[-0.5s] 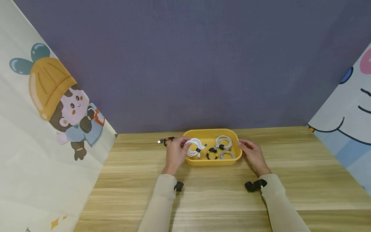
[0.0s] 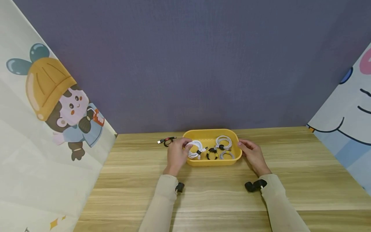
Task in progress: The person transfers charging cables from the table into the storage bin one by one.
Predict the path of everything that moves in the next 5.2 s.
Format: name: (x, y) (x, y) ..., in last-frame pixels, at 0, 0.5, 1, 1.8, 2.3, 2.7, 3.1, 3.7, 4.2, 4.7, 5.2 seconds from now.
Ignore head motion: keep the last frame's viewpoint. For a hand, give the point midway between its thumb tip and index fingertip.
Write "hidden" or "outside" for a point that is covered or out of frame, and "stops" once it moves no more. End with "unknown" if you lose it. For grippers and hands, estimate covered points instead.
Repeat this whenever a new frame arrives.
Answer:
left hand: (194, 143) (195, 145) (196, 147) (196, 145) (194, 151) (192, 152) (193, 148) (194, 149) (194, 149) (200, 141) (177, 133)

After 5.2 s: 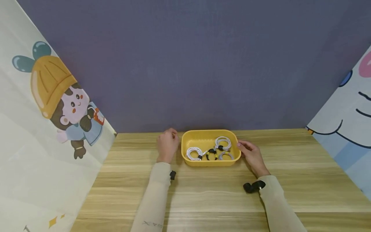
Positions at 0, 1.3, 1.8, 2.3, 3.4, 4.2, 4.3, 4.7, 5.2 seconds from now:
black cable with red tie: hidden (171, 143) (170, 145) (171, 145) (170, 139) (170, 136) stops
left hand: (177, 134) (171, 147) (169, 151) (169, 152) (169, 143) (169, 138) stops

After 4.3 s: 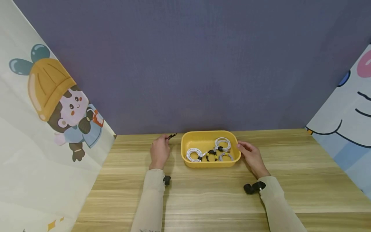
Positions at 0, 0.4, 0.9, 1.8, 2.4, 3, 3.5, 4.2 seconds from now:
black cable with red tie: (170, 137) (171, 137) (172, 137) (173, 137) (174, 138) (175, 137) (177, 135) (181, 133)
left hand: (169, 139) (169, 138) (170, 138) (171, 136) (172, 136) (172, 134) (174, 133) (179, 134)

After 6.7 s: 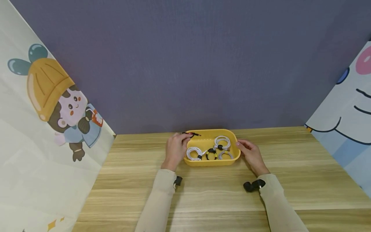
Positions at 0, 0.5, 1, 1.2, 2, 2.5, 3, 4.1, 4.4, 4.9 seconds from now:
black cable with red tie: (192, 134) (192, 134) (193, 134) (194, 135) (197, 141) (198, 142) (200, 141) (203, 143) (204, 144) (206, 142)
left hand: (192, 137) (193, 138) (195, 138) (196, 138) (199, 144) (201, 146) (202, 144) (204, 144) (204, 145) (206, 142)

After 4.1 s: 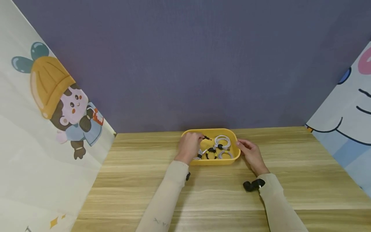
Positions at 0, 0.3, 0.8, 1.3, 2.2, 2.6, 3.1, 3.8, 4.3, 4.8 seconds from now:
left hand: (205, 138) (206, 139) (207, 136) (206, 139) (207, 141) (207, 142) (207, 139) (201, 131) (189, 131) (185, 133)
right hand: (240, 142) (240, 142) (239, 136) stops

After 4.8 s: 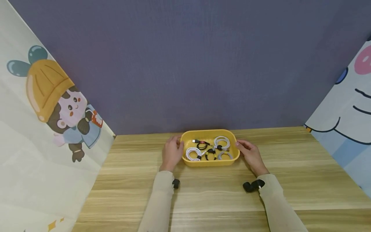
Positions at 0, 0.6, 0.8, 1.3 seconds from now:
left hand: (183, 139) (184, 145) stops

